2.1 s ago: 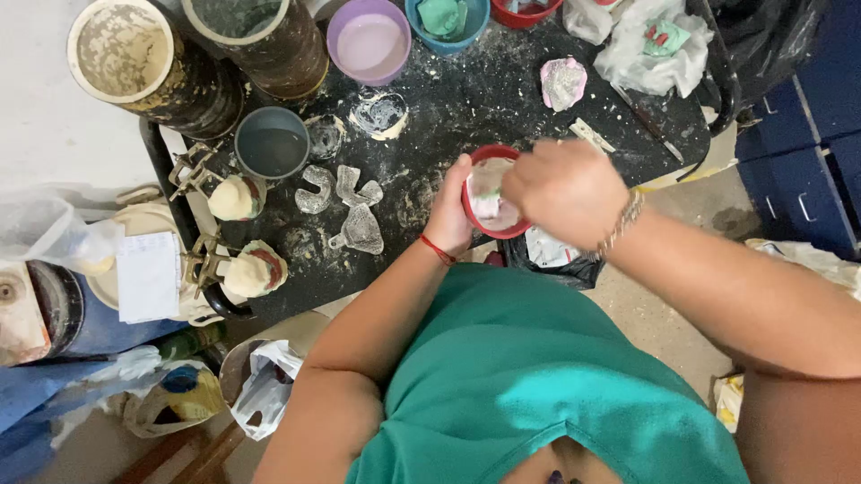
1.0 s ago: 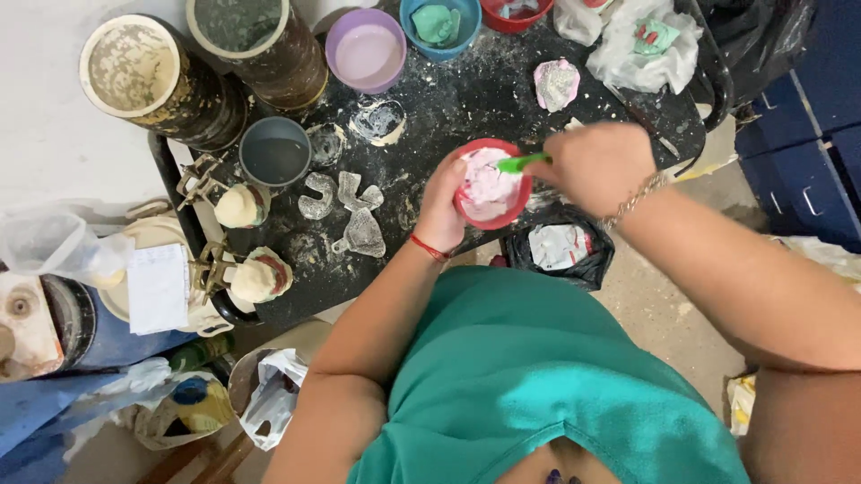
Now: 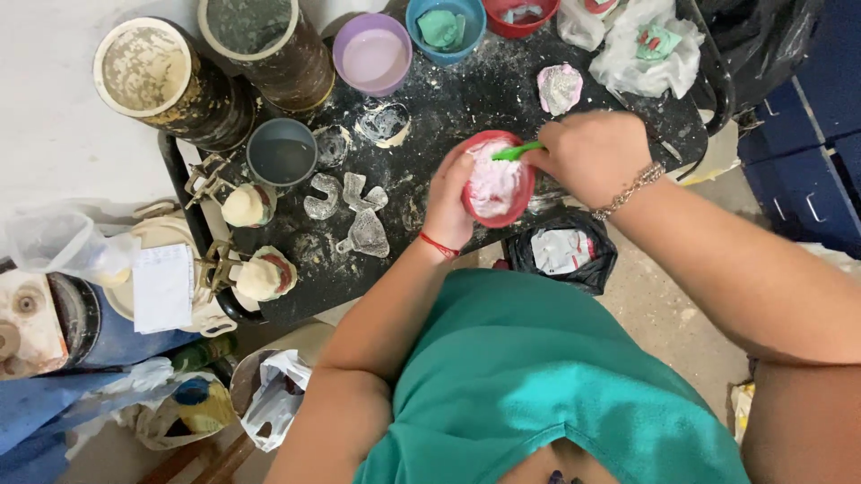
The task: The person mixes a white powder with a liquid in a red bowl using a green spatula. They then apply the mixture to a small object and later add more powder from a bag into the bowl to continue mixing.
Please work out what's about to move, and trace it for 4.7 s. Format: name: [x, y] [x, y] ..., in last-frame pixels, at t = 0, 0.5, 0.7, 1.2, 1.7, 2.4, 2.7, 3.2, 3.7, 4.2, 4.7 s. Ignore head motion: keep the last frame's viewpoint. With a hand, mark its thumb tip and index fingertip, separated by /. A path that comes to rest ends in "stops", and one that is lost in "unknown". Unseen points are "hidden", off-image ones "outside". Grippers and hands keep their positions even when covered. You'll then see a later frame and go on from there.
red rubber mixing bowl: [494, 179] [498, 176] [475, 166] [499, 182] [485, 157] [478, 159] [475, 151] [490, 158] [515, 179] [477, 164] [480, 159]
green spatula: [519, 151] [517, 142] [509, 170] [529, 158] [508, 169] [519, 158] [489, 207] [516, 164] [546, 140] [500, 208] [517, 167]
left hand: [471, 151]/[485, 139] [477, 150]/[486, 136] [451, 149]/[451, 132] [489, 154]/[493, 148] [461, 141]/[464, 117] [446, 133]/[462, 114] [457, 142]/[451, 107] [484, 143]/[477, 112] [489, 184]/[498, 143] [459, 145]/[453, 120] [456, 141]/[458, 124]
right hand: [532, 153]/[556, 147] [531, 146]/[556, 140] [515, 177]/[548, 189] [544, 170]/[566, 170] [505, 167]/[516, 179] [530, 164]/[519, 147] [491, 220]/[483, 194] [533, 172]/[524, 155] [557, 127]/[537, 120] [497, 222]/[497, 206] [533, 183]/[517, 156]

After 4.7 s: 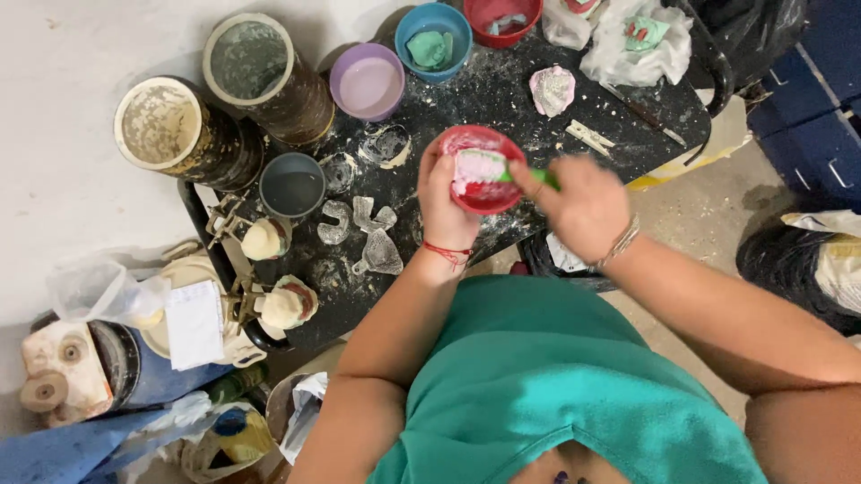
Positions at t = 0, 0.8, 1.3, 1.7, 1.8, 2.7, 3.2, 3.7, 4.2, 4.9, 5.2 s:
red rubber mixing bowl: [480, 169] [452, 190] [511, 180] [557, 163] [550, 171] [514, 166] [518, 165] [531, 175] [536, 165] [536, 160] [538, 153]
green spatula: [517, 173] [481, 207] [538, 139] [581, 127] [573, 131] [560, 164] [540, 217] [558, 143] [569, 121] [565, 140] [533, 204]
left hand: [454, 156]/[455, 139] [441, 187]/[437, 141] [514, 167]/[506, 136] [528, 186]/[527, 129] [512, 151]/[529, 137] [491, 159]/[477, 140] [497, 159]/[489, 122] [527, 168]/[521, 126] [545, 151]/[539, 119] [536, 144]/[522, 119] [517, 173]/[509, 116]
right hand: [535, 187]/[516, 162] [492, 221]/[477, 191] [565, 121]/[550, 116] [593, 118]/[576, 105] [586, 122]/[565, 105] [574, 174]/[566, 157] [545, 227]/[521, 203] [584, 154]/[579, 149] [584, 118]/[579, 111] [581, 153]/[578, 132] [543, 218]/[525, 212]

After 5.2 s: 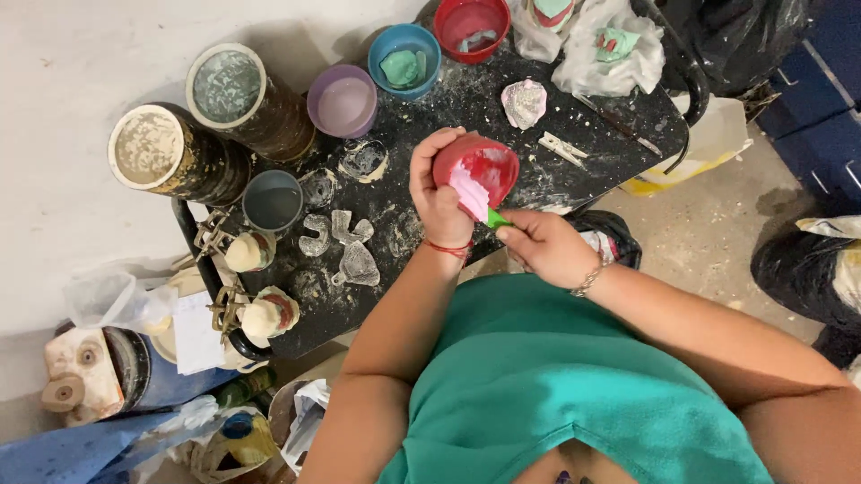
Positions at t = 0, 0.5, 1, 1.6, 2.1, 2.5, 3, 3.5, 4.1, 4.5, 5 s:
red rubber mixing bowl: [478, 173] [500, 186] [493, 184] [514, 200] [535, 195] [508, 188] [515, 176] [507, 173] [510, 177] [486, 189] [477, 194]
green spatula: [496, 219] [530, 177] [553, 191] [539, 178] [550, 153] [529, 165] [510, 168] [511, 161] [551, 128] [502, 225] [540, 202]
left hand: [452, 194]/[453, 138] [455, 163]/[483, 149] [465, 163]/[474, 149] [495, 163]/[509, 149] [512, 198]/[511, 149] [484, 180]/[481, 133] [487, 156]/[502, 120] [483, 156]/[488, 118] [495, 166]/[487, 124] [443, 190]/[459, 136] [440, 180]/[446, 158]
right hand: [505, 233]/[490, 227] [567, 176]/[536, 173] [574, 198]/[567, 198] [576, 168]/[559, 163] [557, 151]/[563, 146] [579, 167]/[562, 154] [549, 199]/[544, 191] [551, 188]/[543, 175] [587, 130]/[578, 117] [505, 241]/[498, 222] [551, 215]/[533, 211]

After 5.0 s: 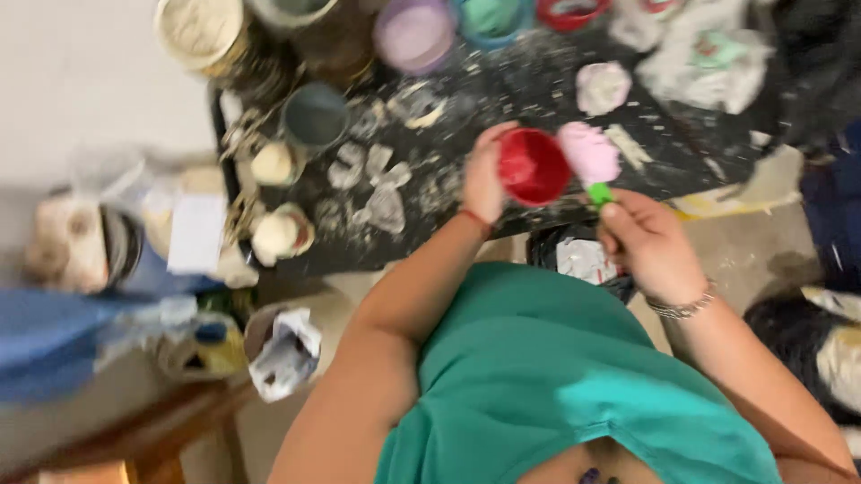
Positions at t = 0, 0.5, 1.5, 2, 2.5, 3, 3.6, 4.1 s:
green spatula: [599, 192] [584, 181] [587, 162] [601, 174] [643, 205] [655, 179] [619, 178] [635, 188]
metal dental impression tray: [383, 208] [383, 208] [489, 166] [557, 170] [565, 191] [561, 169] [534, 138] [542, 152]
left hand: [491, 144]/[504, 123] [395, 188]/[404, 168] [471, 187]/[479, 186] [539, 191]/[555, 177] [555, 198]/[567, 197] [540, 184]/[549, 191] [516, 160]/[527, 160] [525, 173]/[529, 169]
right hand: [607, 208]/[587, 199] [587, 195]/[592, 215] [588, 175]/[576, 146] [612, 200]/[616, 167] [669, 211]/[663, 202] [671, 207]/[674, 178] [673, 196]/[640, 176] [676, 203]/[657, 181]

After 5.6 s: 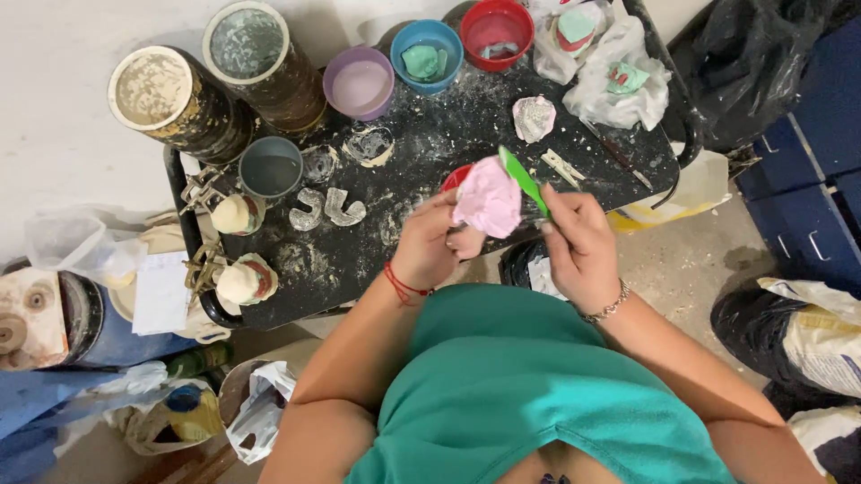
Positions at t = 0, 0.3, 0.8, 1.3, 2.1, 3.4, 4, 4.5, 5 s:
green spatula: [530, 188] [546, 193] [515, 207] [478, 190] stops
metal dental impression tray: [487, 198] [491, 192] [442, 164] [369, 188] [350, 217] [374, 220] [471, 170] [517, 176] [536, 185]
green dental plaster cast: [424, 62] [424, 62] [424, 62] [424, 62] [407, 57] [486, 13] [617, 135] [634, 183] [565, 191]
left hand: [460, 226]/[473, 213] [470, 224]/[481, 213] [428, 196]/[441, 175] [363, 209]/[370, 207] [343, 234]/[357, 242] [356, 233]/[372, 248] [450, 181]/[461, 194] [495, 175]/[501, 191] [510, 175]/[511, 197]
right hand: [549, 223]/[546, 191] [549, 230]/[546, 187] [530, 231]/[524, 203] [510, 155]/[501, 155] [410, 61]/[439, 52] [500, 7]/[483, 5] [615, 174]/[625, 93] [613, 219]/[647, 152] [548, 223]/[584, 183]

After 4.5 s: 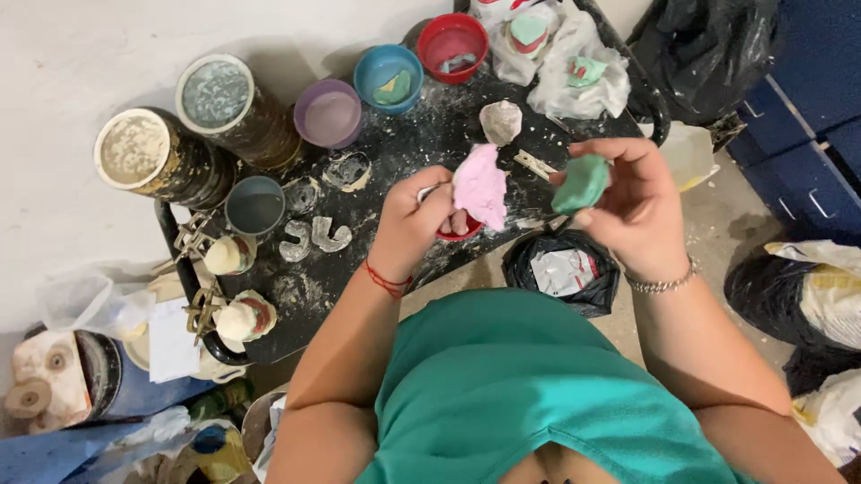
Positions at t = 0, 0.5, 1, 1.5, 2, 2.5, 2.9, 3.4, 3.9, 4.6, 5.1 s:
metal dental impression tray: [478, 188] [491, 196] [499, 194] [504, 192] [534, 152] [515, 147] [523, 163] [527, 178] [515, 163] [523, 168] [502, 163]
green dental plaster cast: [581, 183] [508, 203] [511, 199] [516, 193] [554, 165] [518, 172] [526, 188] [523, 197] [518, 178] [549, 185] [526, 181]
left hand: [456, 190]/[464, 205] [464, 190]/[469, 211] [475, 190]/[479, 216] [480, 186]/[486, 217] [556, 227]/[499, 165] [508, 191]/[484, 147] [523, 212]/[496, 156] [527, 215]/[501, 169] [531, 190]/[489, 155] [533, 182]/[518, 165] [514, 176]/[494, 154]
right hand: [574, 217]/[597, 148] [508, 232]/[536, 188] [503, 229]/[526, 202] [507, 222]/[529, 200] [546, 205]/[562, 178] [554, 197]/[593, 113] [529, 207]/[553, 148] [531, 206]/[553, 164] [562, 210]/[630, 134] [500, 271]/[625, 169] [577, 242]/[677, 118]

